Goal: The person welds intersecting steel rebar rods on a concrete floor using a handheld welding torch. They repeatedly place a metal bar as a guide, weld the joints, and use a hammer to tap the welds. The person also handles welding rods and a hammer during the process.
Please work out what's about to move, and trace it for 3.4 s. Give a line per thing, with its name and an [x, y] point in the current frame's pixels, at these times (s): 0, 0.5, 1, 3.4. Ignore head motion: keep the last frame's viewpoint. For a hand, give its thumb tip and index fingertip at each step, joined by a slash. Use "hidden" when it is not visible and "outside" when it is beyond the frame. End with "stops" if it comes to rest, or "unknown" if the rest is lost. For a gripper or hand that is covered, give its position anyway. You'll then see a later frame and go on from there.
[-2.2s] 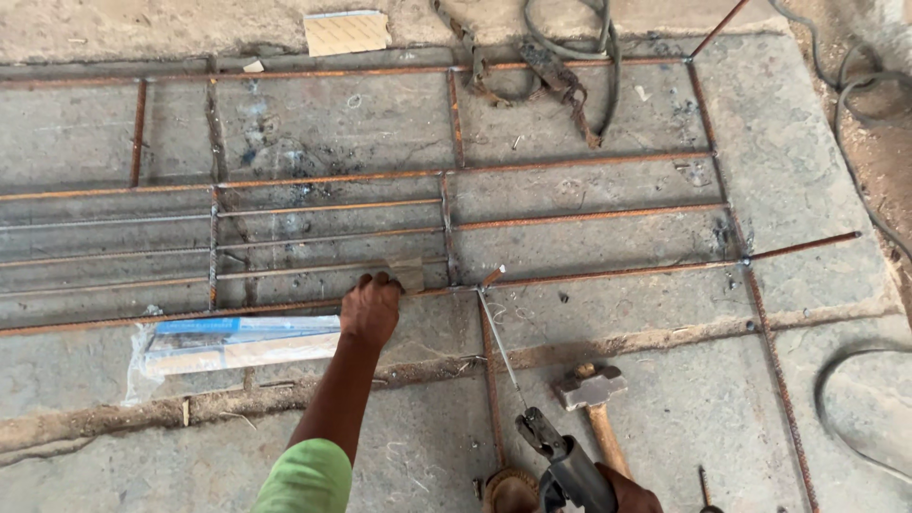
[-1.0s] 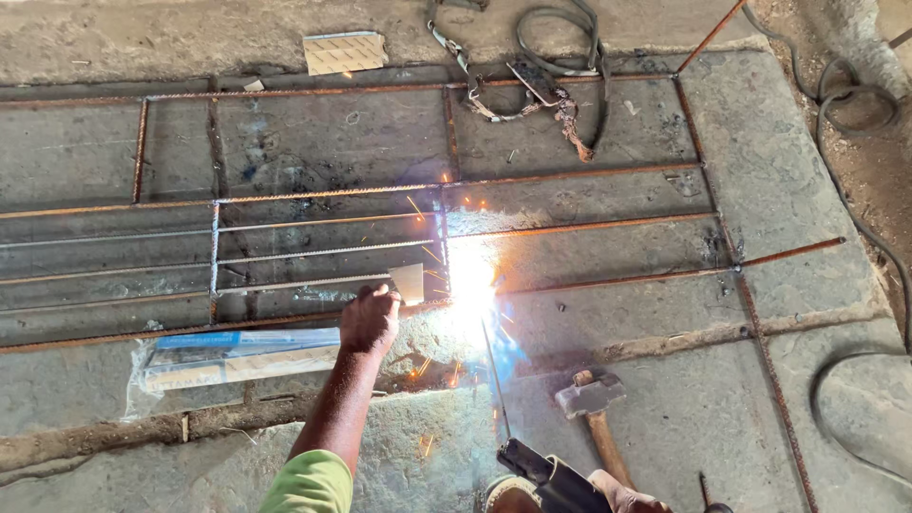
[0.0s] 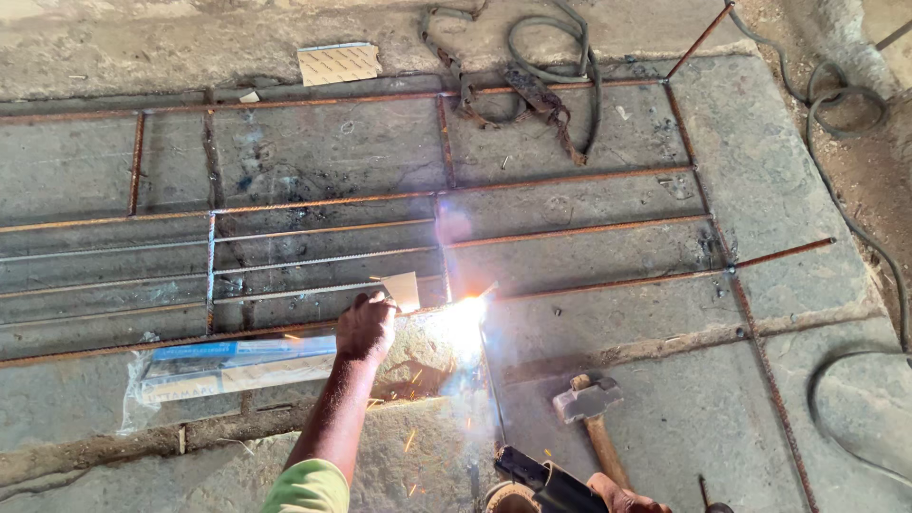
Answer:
left hand: [391, 309]/[393, 308] [392, 306]/[392, 305] [392, 303]/[392, 302] outside
right hand: [584, 484]/[598, 454] [583, 482]/[601, 450] [580, 477]/[602, 444] outside

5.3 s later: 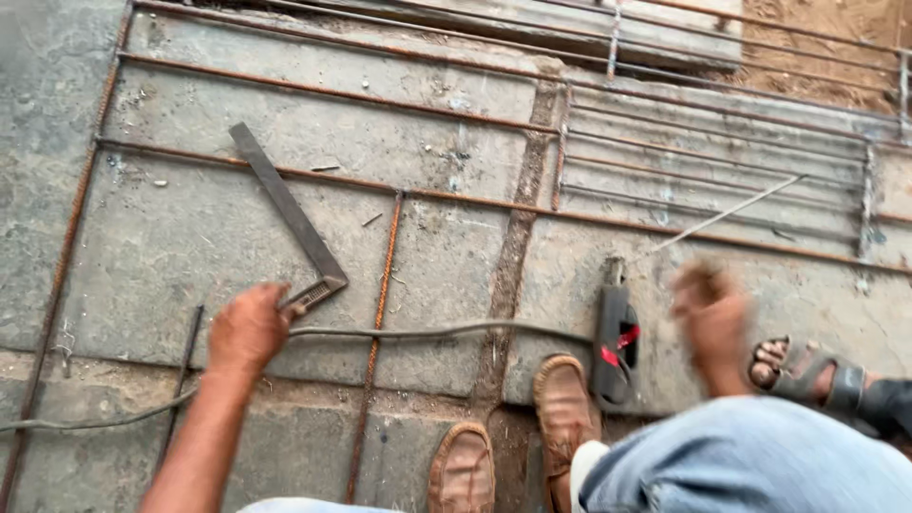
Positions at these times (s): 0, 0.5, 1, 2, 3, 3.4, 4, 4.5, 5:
short rusty rebar piece: hidden hidden hidden [429, 191] [361, 221] [357, 198] [407, 173] stops
left hand: [302, 307]/[292, 280] [297, 174]/[280, 137] [314, 213]/[299, 181] [279, 239]/[268, 214] [335, 185]/[316, 164] [341, 168]/[319, 128] [398, 167]/[406, 156] [399, 177]/[407, 164] [391, 178]/[401, 164]

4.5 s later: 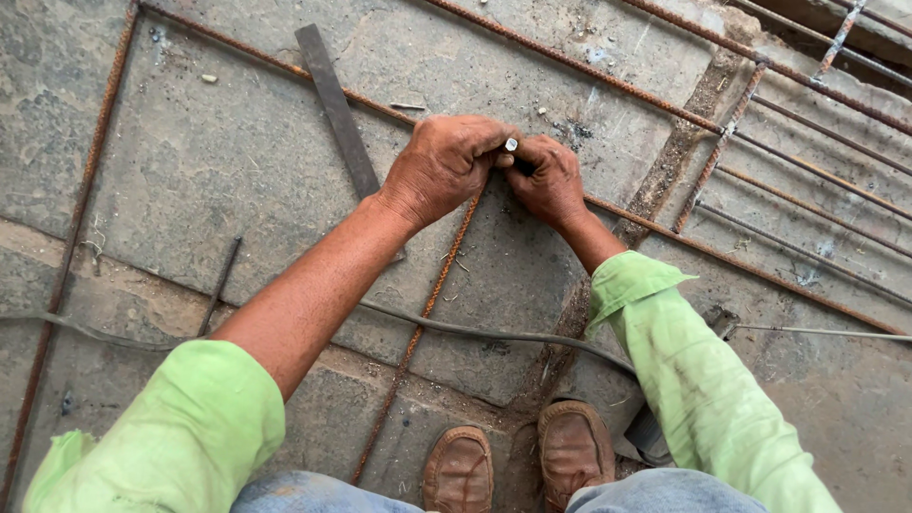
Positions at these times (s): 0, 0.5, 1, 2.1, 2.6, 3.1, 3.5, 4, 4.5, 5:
black welding electrode holder with rod and cable: [653, 423] [653, 423] [653, 423] [680, 382] [763, 356] outside [681, 376] [651, 356] stops
left hand: [500, 149]/[517, 135] [489, 146]/[507, 132] [490, 145]/[508, 138] [502, 140]/[508, 132] [505, 136]/[509, 132] [507, 130]/[500, 136] [492, 135]/[505, 133] stops
right hand: [491, 152]/[498, 144] [491, 152]/[492, 140] [491, 152]/[492, 148] [648, 408]/[706, 382] [736, 396]/[774, 371] outside [621, 415]/[711, 343] [597, 398]/[675, 311] [593, 389]/[674, 303] [593, 391]/[676, 301]

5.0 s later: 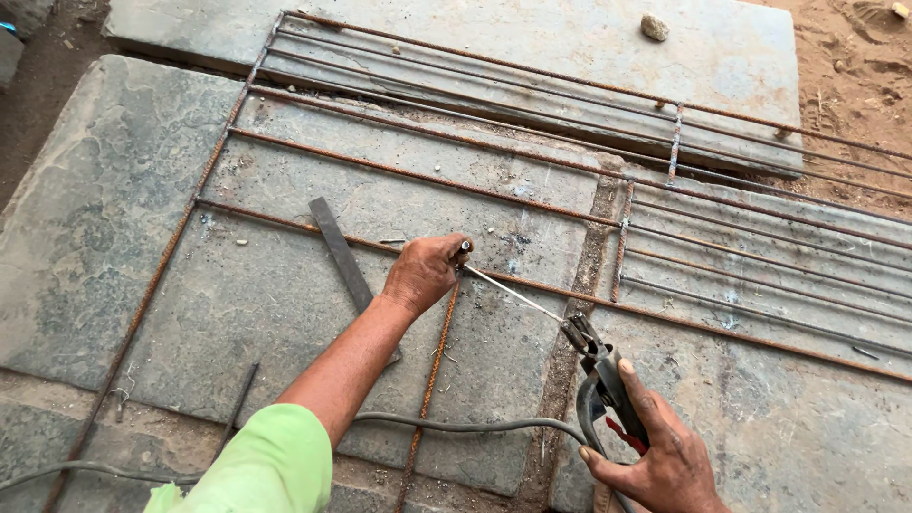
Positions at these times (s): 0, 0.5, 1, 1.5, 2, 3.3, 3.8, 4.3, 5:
black welding electrode holder with rod and cable: [610, 388] [615, 376] [623, 379] [631, 381] [638, 385] [665, 409] [632, 415] [607, 388] [604, 392]
right hand: [585, 451]/[625, 351] [583, 433]/[631, 342] [588, 433]/[638, 341] [594, 436]/[644, 347] [601, 442]/[650, 348] [666, 429]/[669, 382] [606, 433]/[611, 422] [590, 407]/[586, 400] [594, 400]/[587, 405]

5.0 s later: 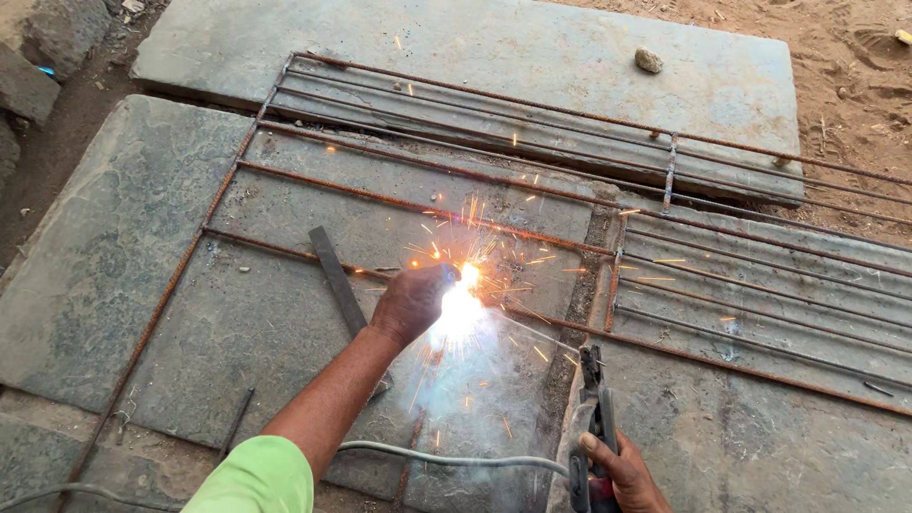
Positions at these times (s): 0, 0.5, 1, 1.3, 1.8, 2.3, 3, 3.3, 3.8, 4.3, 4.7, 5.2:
black welding electrode holder with rod and cable: [596, 425] [609, 419] [602, 421] [684, 441] [707, 468] [664, 462] [644, 450] [665, 472] stops
steel L-shaped try square: [343, 298] [343, 298] [343, 298] [343, 298] [343, 298] [347, 308] [300, 268] [420, 223] [465, 232] [484, 236] stops
left hand: [443, 280]/[456, 278] [450, 281]/[453, 276] [451, 284]/[457, 275] [466, 284]/[464, 278] [463, 275]/[460, 278] [382, 372]/[361, 348] [360, 341]/[356, 319] [389, 266]/[398, 272] [421, 270]/[429, 273] [431, 264]/[438, 270] stops
right hand: [587, 433]/[583, 438] [586, 446]/[594, 427] [577, 451]/[591, 425] [682, 470]/[705, 425] [714, 502]/[737, 470] [676, 492]/[690, 451] [649, 477]/[673, 432] [760, 416]/[757, 361] [694, 464]/[680, 422] [664, 448]/[650, 404] [652, 439]/[638, 396] [668, 431]/[656, 392]

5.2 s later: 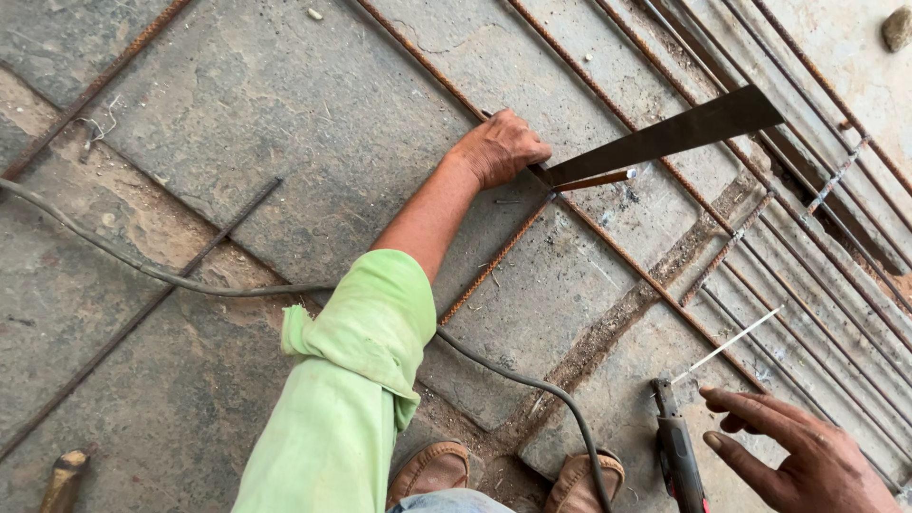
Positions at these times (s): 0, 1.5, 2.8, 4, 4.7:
steel L-shaped try square: [648, 143] [552, 165] [654, 319] [674, 402] [611, 374]
left hand: [530, 143]/[535, 155] [506, 230]/[503, 214] [555, 276]/[551, 246] [459, 272]/[457, 265] [554, 287]/[529, 246]
right hand: [717, 441]/[710, 395] [693, 387]/[688, 320] [646, 350]/[592, 340] [650, 385]/[621, 333] [627, 388]/[573, 349]

